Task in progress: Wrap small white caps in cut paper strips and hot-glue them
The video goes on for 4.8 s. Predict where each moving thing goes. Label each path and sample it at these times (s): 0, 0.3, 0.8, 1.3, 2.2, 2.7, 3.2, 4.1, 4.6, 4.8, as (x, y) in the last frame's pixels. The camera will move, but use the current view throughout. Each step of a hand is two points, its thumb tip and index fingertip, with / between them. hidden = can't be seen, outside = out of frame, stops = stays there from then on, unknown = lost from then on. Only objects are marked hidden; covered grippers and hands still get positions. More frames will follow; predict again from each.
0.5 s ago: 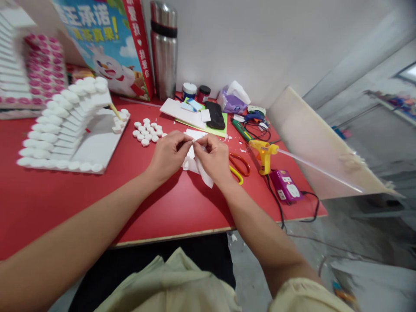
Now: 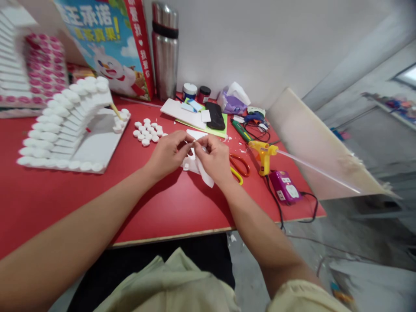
white tissue paper strip: (204, 170) (204, 170) (203, 166) (203, 167) (210, 167) (214, 163) (208, 164) (198, 168) (203, 165) (204, 164)

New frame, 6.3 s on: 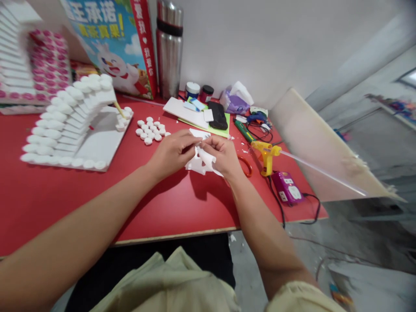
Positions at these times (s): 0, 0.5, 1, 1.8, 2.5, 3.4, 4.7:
white tissue paper strip: (207, 158) (210, 155) (211, 154) (207, 156) (208, 154) (211, 156) (202, 143)
right hand: (196, 142)/(201, 149) (202, 131)/(200, 143) (197, 142)/(204, 146) (198, 140)/(201, 145) (194, 145)/(202, 147) (203, 136)/(198, 143) (199, 141)/(203, 150)

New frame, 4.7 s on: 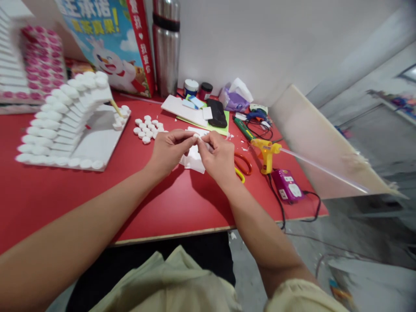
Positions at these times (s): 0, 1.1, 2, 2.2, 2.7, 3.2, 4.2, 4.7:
white tissue paper strip: (201, 141) (202, 144) (206, 143) (206, 140) (205, 141) (209, 153) (199, 141) (201, 140)
left hand: (197, 139)/(199, 139) (200, 144)/(201, 143) (198, 139)/(194, 140) (195, 137)/(192, 138) (195, 135)/(189, 137) (200, 143)/(197, 143) stops
right hand: (198, 139)/(201, 148) (200, 145)/(202, 150) (209, 126)/(204, 141) (196, 141)/(201, 131) (209, 137)/(204, 140) (218, 120)/(203, 128) (196, 140)/(201, 144) (198, 140)/(202, 146)

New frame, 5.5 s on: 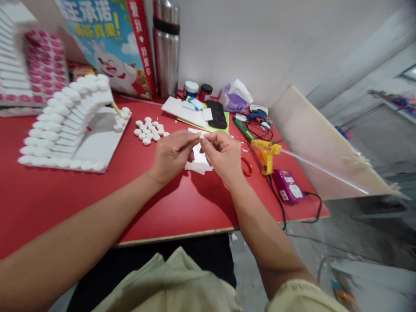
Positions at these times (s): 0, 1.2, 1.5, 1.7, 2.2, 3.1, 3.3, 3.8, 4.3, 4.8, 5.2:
white tissue paper strip: (202, 137) (197, 137) (199, 138) (198, 140) (202, 140) (206, 147) (204, 139) (203, 139) (207, 138) (206, 144) (207, 142)
left hand: (199, 140)/(204, 142) (192, 140)/(198, 146) (195, 142)/(201, 150) (198, 142)/(199, 149) (199, 140)/(200, 148) (196, 139)/(200, 142) (195, 138)/(199, 140) (199, 137)/(200, 142) (203, 141)/(207, 140) (204, 145)/(204, 144) (203, 141)/(203, 140)

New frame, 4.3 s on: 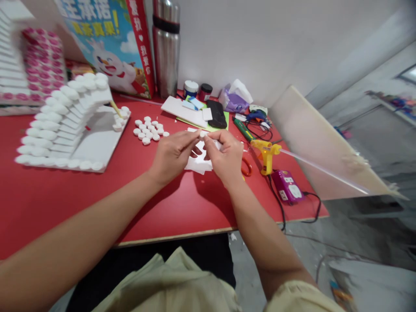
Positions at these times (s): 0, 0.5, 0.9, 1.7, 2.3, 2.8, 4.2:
white tissue paper strip: (207, 138) (206, 143) (207, 141) (204, 141) (205, 141) (204, 146) (203, 140)
left hand: (203, 140)/(207, 140) (204, 145)/(204, 144) (203, 141)/(203, 140) (199, 139)/(197, 136) (197, 139)/(195, 140) (200, 143)/(199, 141) (200, 139)/(203, 143)
right hand: (203, 135)/(205, 143) (199, 141)/(203, 148) (197, 139)/(202, 144) (204, 138)/(201, 141) (200, 137)/(200, 147) (212, 123)/(197, 139) (198, 138)/(196, 147)

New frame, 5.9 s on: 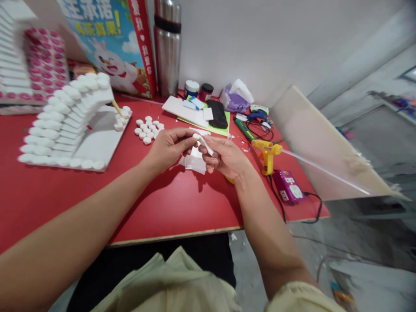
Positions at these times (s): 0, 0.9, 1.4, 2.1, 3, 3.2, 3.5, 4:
left hand: (201, 139)/(201, 139) (203, 136)/(199, 135) (203, 150)/(197, 146) (205, 147)/(205, 145) (199, 141)/(203, 141) (199, 141)/(202, 141) (198, 141)/(200, 141) (204, 142)/(200, 142)
right hand: (203, 136)/(199, 144) (198, 139)/(200, 144) (199, 147)/(201, 152) (199, 144)/(201, 148) (201, 132)/(199, 142) (201, 137)/(198, 143) (197, 139)/(198, 144) (199, 142)/(201, 149)

